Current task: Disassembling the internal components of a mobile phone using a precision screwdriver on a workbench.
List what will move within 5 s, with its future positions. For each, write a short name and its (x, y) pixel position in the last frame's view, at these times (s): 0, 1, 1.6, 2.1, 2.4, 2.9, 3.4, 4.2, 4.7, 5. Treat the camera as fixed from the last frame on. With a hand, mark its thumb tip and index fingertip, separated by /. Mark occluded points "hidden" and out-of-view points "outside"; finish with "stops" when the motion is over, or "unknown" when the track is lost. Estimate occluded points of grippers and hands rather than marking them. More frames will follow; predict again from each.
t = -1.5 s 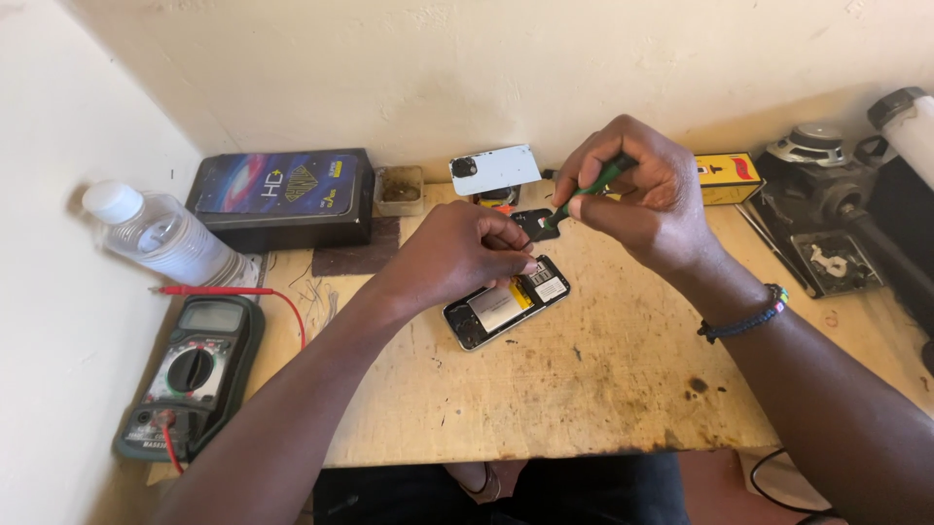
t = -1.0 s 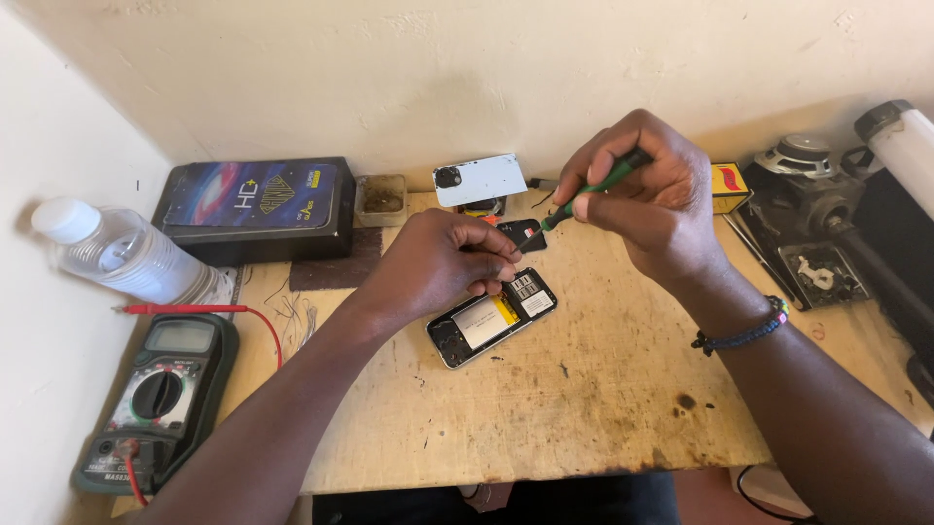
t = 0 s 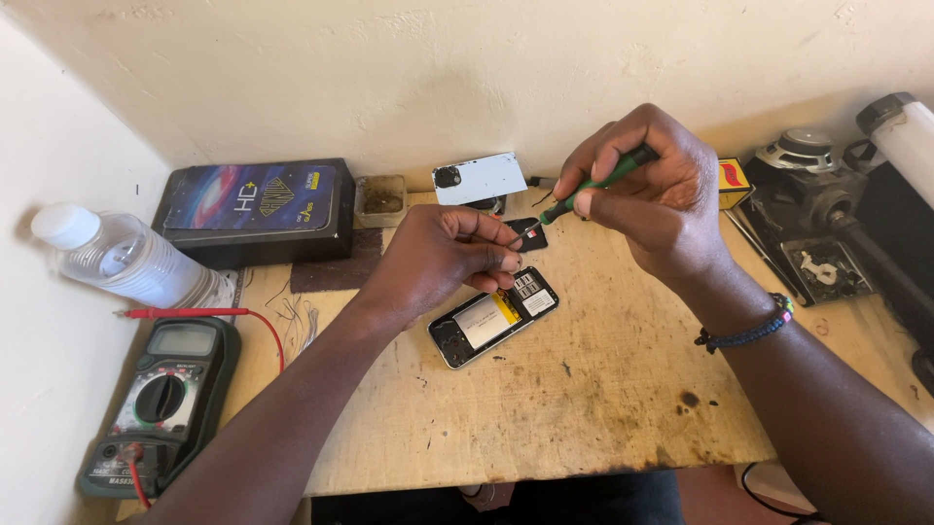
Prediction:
green precision screwdriver: (581, 197) (548, 227) (545, 234) (537, 240) (514, 237) (508, 243) (512, 242) (512, 239) (512, 235) (525, 226)
left hand: (518, 257)/(517, 245) (481, 284)/(484, 291) (485, 285)/(496, 294) (483, 286)/(496, 293) (481, 284)/(491, 293) (501, 344)/(457, 288) (498, 359)/(490, 288) (500, 355)/(489, 286) stops
right hand: (575, 202)/(606, 175) (539, 233)/(535, 201) (531, 239)/(525, 216) (523, 242)/(521, 224) (506, 226)/(472, 212) (503, 235)/(482, 244) (505, 258)/(482, 225) (513, 253)/(483, 222) (497, 262)/(493, 205) (495, 226)/(502, 204)

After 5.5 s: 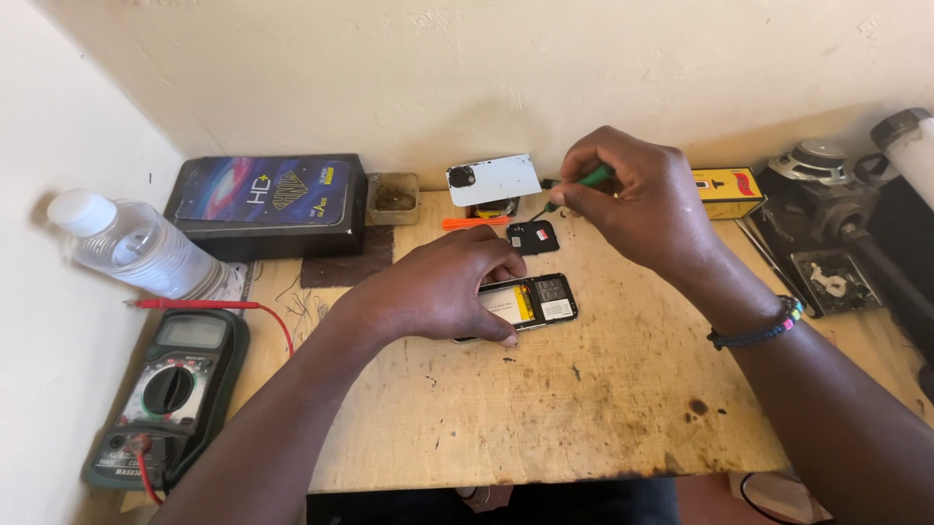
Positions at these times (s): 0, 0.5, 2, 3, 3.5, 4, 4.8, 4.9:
green precision screwdriver: (575, 190) (593, 187) (592, 220) (596, 225) (597, 256) (588, 267) stops
left hand: (513, 345)/(513, 280) (519, 343)/(515, 279) (528, 301)/(529, 292) (512, 297)/(519, 279) (530, 334)/(533, 288) stops
right hand: (565, 189)/(565, 178) (582, 184)/(585, 168) (584, 237)/(593, 212) (580, 243)/(591, 217) (585, 267)/(610, 255) (578, 279)/(600, 269) stops

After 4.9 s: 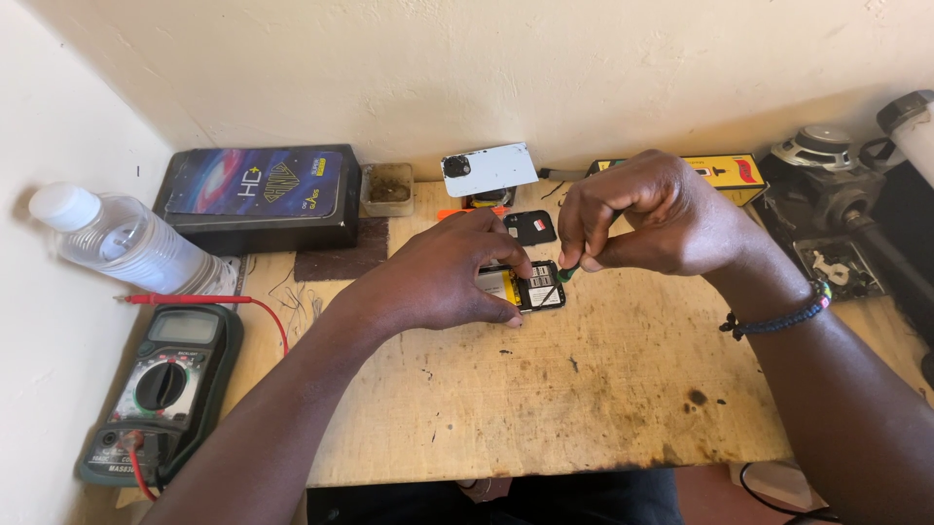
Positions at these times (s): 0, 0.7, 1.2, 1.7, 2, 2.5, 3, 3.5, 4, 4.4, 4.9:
green precision screwdriver: (579, 258) (560, 261) (559, 263) (571, 248) (566, 256) (566, 261) (566, 263) (561, 251) (585, 222) (617, 201) (614, 196)
left hand: (522, 324)/(522, 277) (497, 318)/(510, 271) (459, 277)/(483, 273) (434, 256)/(477, 262) (442, 267)/(475, 265) (430, 250)/(471, 267) (433, 248)/(469, 262) (456, 270)/(469, 279) (458, 265)/(474, 279) (495, 347)/(495, 276) (493, 336)/(504, 283)
right hand: (569, 271)/(592, 260) (527, 270)/(546, 265) (532, 290)/(520, 245) (534, 260)/(551, 253) (541, 275)/(546, 261) (532, 288)/(537, 238) (560, 284)/(531, 248) (541, 268)/(541, 248) (556, 210)/(564, 196) (594, 168)/(603, 178) (595, 155)/(600, 151)

